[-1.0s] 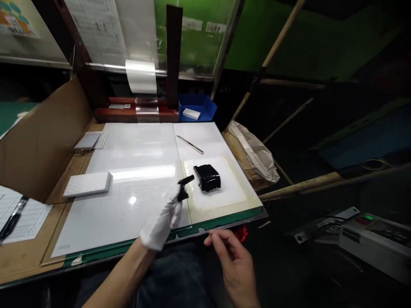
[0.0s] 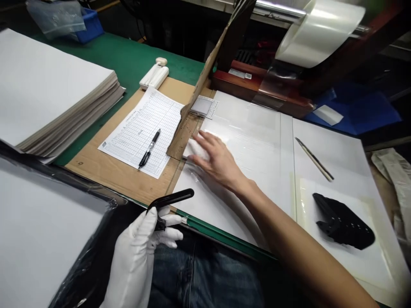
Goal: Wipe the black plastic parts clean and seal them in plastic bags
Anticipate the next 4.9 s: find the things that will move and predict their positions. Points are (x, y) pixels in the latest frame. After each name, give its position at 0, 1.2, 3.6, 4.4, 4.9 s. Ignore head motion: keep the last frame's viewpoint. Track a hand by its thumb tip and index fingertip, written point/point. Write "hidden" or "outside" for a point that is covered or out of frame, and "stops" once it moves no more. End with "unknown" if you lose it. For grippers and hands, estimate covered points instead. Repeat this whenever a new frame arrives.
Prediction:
black curved plastic part: (166, 202) (242, 272) hidden (219, 249) (222, 244)
white sponge block: (195, 150) (264, 220) (279, 234) (246, 229) (252, 220)
left hand: (160, 204)/(170, 209) (231, 274)/(230, 284) unknown
right hand: (194, 155)/(195, 137) (266, 231)/(269, 209) (296, 285)/(290, 256) (230, 301)/(225, 271) (251, 256)/(243, 239)

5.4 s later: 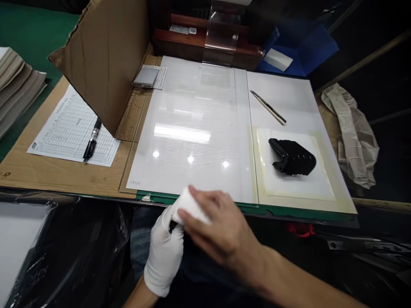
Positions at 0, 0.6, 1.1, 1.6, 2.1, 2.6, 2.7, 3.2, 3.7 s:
black curved plastic part: (173, 225) (169, 223) (179, 206) (187, 193) (180, 203) (171, 219) (189, 232) (176, 220) (177, 216)
white sponge block: (190, 208) (176, 203) (196, 188) (212, 176) (222, 207) (200, 214) (195, 221) (194, 196) (194, 194)
left hand: (184, 215)/(184, 197) (151, 200)/(180, 187) (158, 191)/(179, 180) (171, 190)/(180, 180) (171, 194)/(183, 186) (173, 209)/(178, 191) (177, 209)/(181, 195) (185, 207)/(184, 205) (190, 208)/(187, 222)
right hand: (198, 208)/(188, 195) (188, 210)/(175, 197) (196, 202)/(186, 189) (202, 194)/(194, 178) (219, 198)/(204, 182) (205, 219)/(190, 200) (205, 224)/(189, 203) (201, 205)/(182, 192) (201, 201)/(185, 189)

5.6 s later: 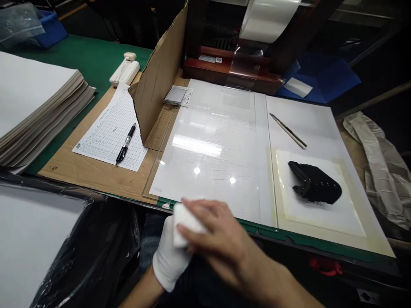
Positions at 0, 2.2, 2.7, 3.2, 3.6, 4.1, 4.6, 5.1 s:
black curved plastic part: hidden outside (341, 236) (216, 174) (168, 175) (201, 172) (234, 164) (234, 164)
white sponge block: (186, 224) (177, 121) stops
clear plastic bag tubing: (245, 68) (245, 68) (245, 68) (245, 68) (246, 71) (247, 101) (256, 133) (251, 111)
right hand: (208, 233)/(190, 218) (328, 240)/(316, 231) (332, 243)/(318, 237) unknown

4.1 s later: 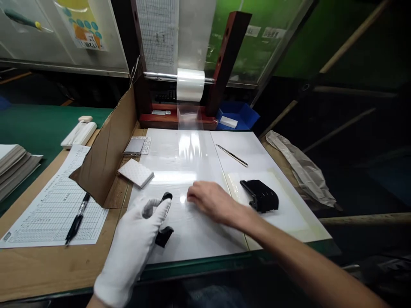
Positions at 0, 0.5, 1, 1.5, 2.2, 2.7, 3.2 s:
black curved plastic part: (164, 222) (196, 199) stops
black curved plastic part: hidden hidden hidden hidden (268, 201) (189, 285) (179, 289)
clear plastic bag tubing: (191, 145) (202, 174) (196, 154) (193, 151) stops
left hand: (172, 198)/(164, 211) (196, 220)/(197, 205) (194, 195)/(193, 202) (188, 186)/(184, 180) (280, 208)/(270, 213) (172, 286)/outside (161, 295)/outside
right hand: (190, 197)/(190, 203) (204, 279)/(208, 287) (211, 191)/(207, 185) (213, 185)/(207, 182) (299, 246)/(289, 234) (222, 268)/(221, 287) (213, 269)/(211, 291)

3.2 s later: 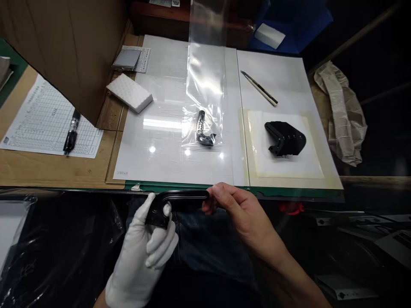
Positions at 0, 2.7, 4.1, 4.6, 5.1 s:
black curved plastic part: (172, 198) (175, 204) hidden (177, 196) (180, 186)
white sponge block: (129, 92) (194, 180) (177, 190) (189, 184) (215, 182)
left hand: (155, 200)/(171, 213) (180, 201)/(178, 187) unknown
right hand: (211, 185)/(205, 203) (194, 198)/(184, 187) (188, 195)/(177, 182) (203, 189)/(193, 173) (221, 181)/(215, 164)

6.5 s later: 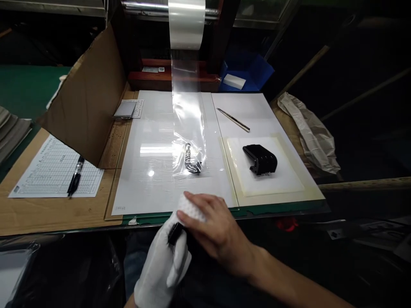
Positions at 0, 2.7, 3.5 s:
black curved plastic part: (175, 234) hidden (160, 217)
white sponge block: (190, 209) (162, 221) (143, 145)
right hand: (196, 215)/(182, 204) (169, 236)/(152, 223) (242, 231)/(239, 227)

